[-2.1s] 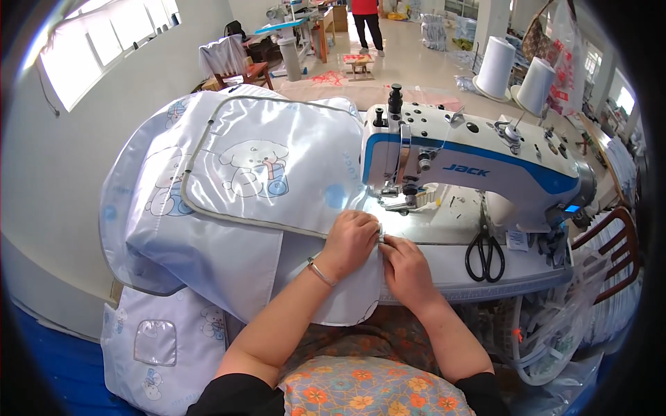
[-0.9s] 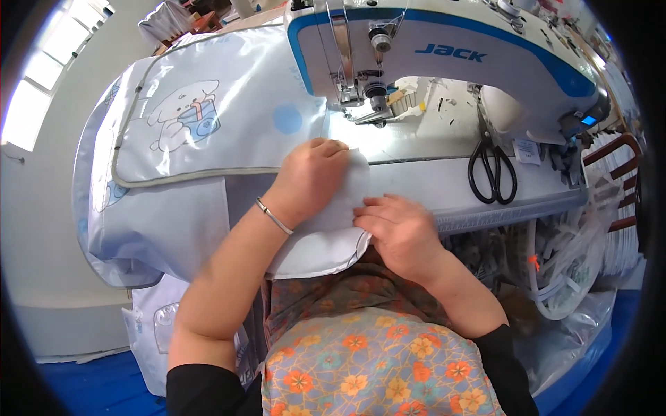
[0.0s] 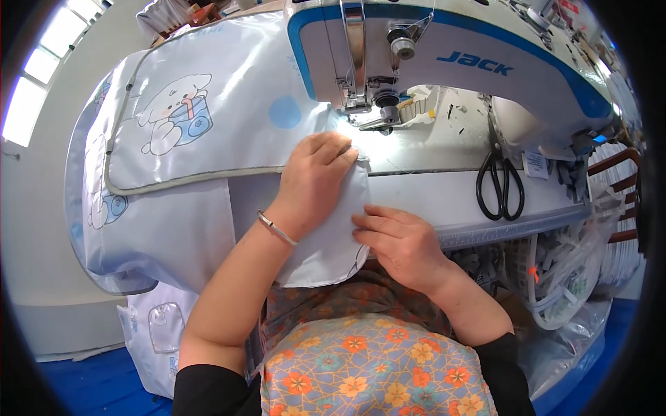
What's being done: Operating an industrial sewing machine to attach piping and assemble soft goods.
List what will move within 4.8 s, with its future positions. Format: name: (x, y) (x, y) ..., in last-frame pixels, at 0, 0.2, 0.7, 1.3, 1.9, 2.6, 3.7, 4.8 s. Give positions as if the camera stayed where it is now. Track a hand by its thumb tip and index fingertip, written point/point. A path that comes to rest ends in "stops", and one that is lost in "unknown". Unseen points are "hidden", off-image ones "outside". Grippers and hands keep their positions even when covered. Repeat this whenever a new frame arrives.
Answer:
pale blue cartoon-print fabric cover with gray piping: (213, 166) (214, 164) (215, 166) (215, 149) (216, 136) (205, 151) (203, 148) (166, 137)
left hand: (345, 168)/(354, 153) (335, 165)/(353, 148) (344, 167)/(352, 155) (335, 152)/(348, 139) (333, 151)/(341, 133) (252, 238)/(264, 210) (342, 208)/(342, 206) (329, 158)/(318, 140)
right hand: (375, 242)/(359, 234) (375, 243)/(359, 235) (375, 155)/(361, 144) (373, 149)/(361, 138) (370, 156)/(359, 145) (377, 180)/(356, 164) (365, 171)/(353, 151) (335, 211)/(339, 200)

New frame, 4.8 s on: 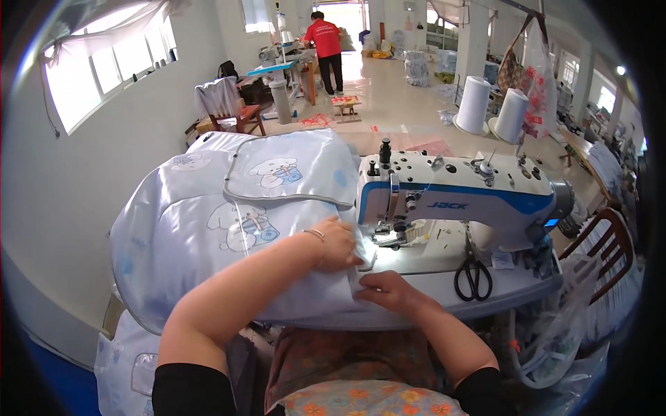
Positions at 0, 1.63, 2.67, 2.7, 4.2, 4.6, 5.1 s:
pale blue cartoon-print fabric cover with gray piping: (245, 218) (279, 260) (280, 265) (279, 266) (278, 267) (269, 246) (267, 236)
left hand: (358, 261)/(351, 249) (368, 270)/(371, 259) (339, 268)/(337, 266) (339, 265)/(338, 264) (242, 342)/(242, 326) (242, 303)/(241, 288) (244, 283)/(244, 266)
right hand: (357, 296)/(360, 291) (402, 285)/(391, 281) (395, 272)/(387, 269) (393, 272)/(386, 269) (384, 325)/(376, 317) (372, 327)/(373, 323) (370, 324)/(358, 313)

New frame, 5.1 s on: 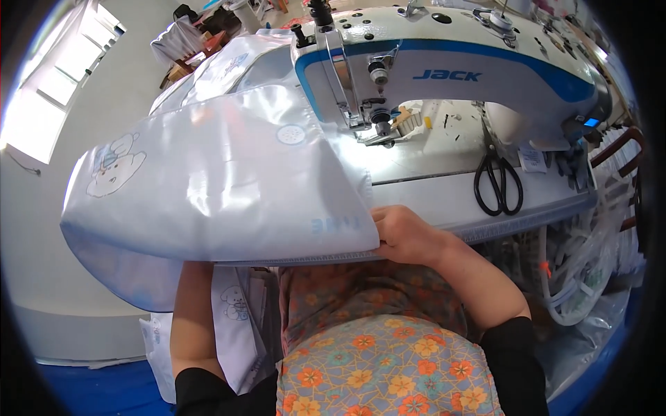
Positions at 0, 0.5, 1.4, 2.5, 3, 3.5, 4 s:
pale blue cartoon-print fabric cover with gray piping: (229, 166) (217, 186) (225, 182) (224, 189) (224, 188) (226, 187) (220, 190)
left hand: (229, 223)/(224, 205) (361, 314)/(370, 286) (336, 67)/(339, 64) (254, 122)/(265, 113) (257, 123)/(266, 113) (255, 119)/(265, 108) (259, 121)/(275, 117)
right hand: (370, 251)/(353, 239) (351, 281)/(339, 265) (356, 288)/(338, 280) (360, 292)/(346, 284) (359, 291)/(347, 283) (330, 212)/(317, 204) (291, 121)/(289, 115)

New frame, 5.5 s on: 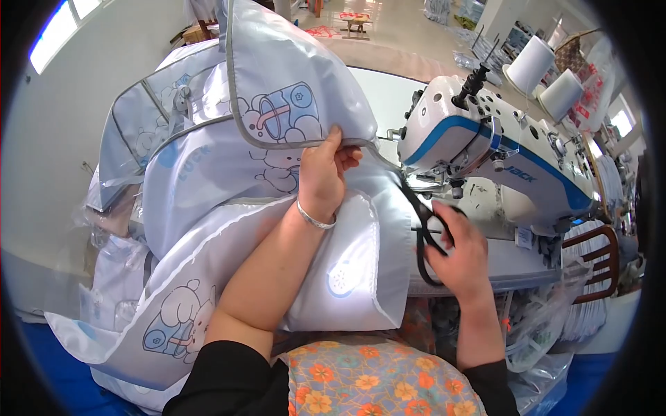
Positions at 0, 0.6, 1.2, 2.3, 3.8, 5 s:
pale blue cartoon-print fabric cover with gray piping: (265, 192) (267, 188) (262, 191) (245, 192) (249, 191) (254, 198)
black scissors: (424, 216) (406, 190) (455, 239) (506, 246) (501, 233) (250, 58)
left hand: (334, 125)/(351, 130) (336, 127)/(351, 132) (337, 127)/(353, 137) (330, 125)/(349, 136) (365, 135)/(366, 142) (381, 138)/(381, 146)
right hand: (426, 254)/(435, 209) (406, 220)/(417, 179) (448, 255)/(463, 224) (413, 296)/(396, 289) (503, 240)/(507, 231) (268, 28)/(288, 61)

